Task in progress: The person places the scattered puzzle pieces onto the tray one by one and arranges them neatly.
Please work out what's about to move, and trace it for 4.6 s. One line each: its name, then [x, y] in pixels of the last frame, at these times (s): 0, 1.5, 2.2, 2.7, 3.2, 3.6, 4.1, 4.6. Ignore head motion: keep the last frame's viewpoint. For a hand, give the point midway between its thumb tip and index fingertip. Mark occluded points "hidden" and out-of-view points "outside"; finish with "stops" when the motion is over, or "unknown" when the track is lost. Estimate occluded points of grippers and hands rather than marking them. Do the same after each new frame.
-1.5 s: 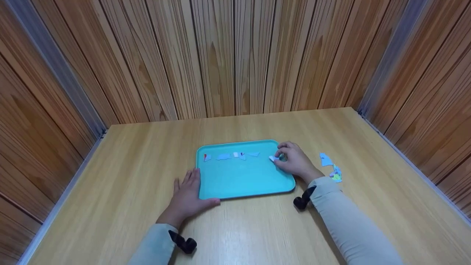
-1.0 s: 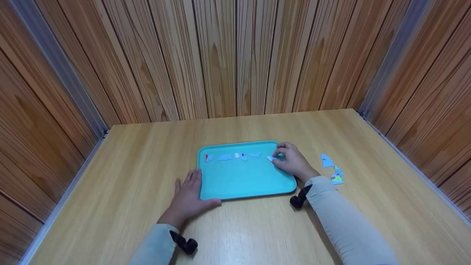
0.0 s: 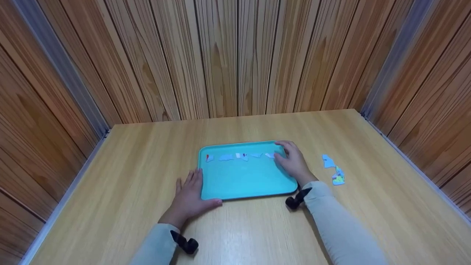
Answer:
larger light blue puzzle piece: [328, 161] [329, 161] [328, 161] [323, 163] [320, 163] [297, 162] [274, 165] [252, 169]
right hand: [278, 149] [330, 162] [331, 164] [328, 166] [324, 165] [301, 164] [278, 166] [256, 170]

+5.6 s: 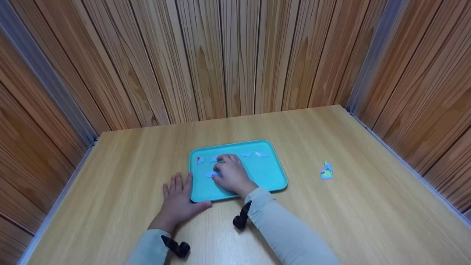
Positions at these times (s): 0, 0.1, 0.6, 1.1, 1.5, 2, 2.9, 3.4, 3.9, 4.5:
blue, yellow and green puzzle piece: [327, 172] [327, 172] [327, 172] [327, 172] [327, 172] [326, 172] [324, 172] [319, 170] [303, 168] [283, 164]
right hand: [217, 174] [215, 174] [212, 173] [216, 167] [250, 158] [304, 161] [325, 171] [316, 171] [303, 168] [283, 165]

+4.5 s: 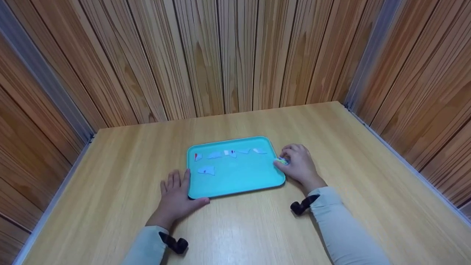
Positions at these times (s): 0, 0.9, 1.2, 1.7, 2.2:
blue, yellow and green puzzle piece: [281, 160] [243, 165] [237, 166] [228, 168] [225, 168]
right hand: [281, 161] [245, 166] [238, 167] [228, 169] [226, 169]

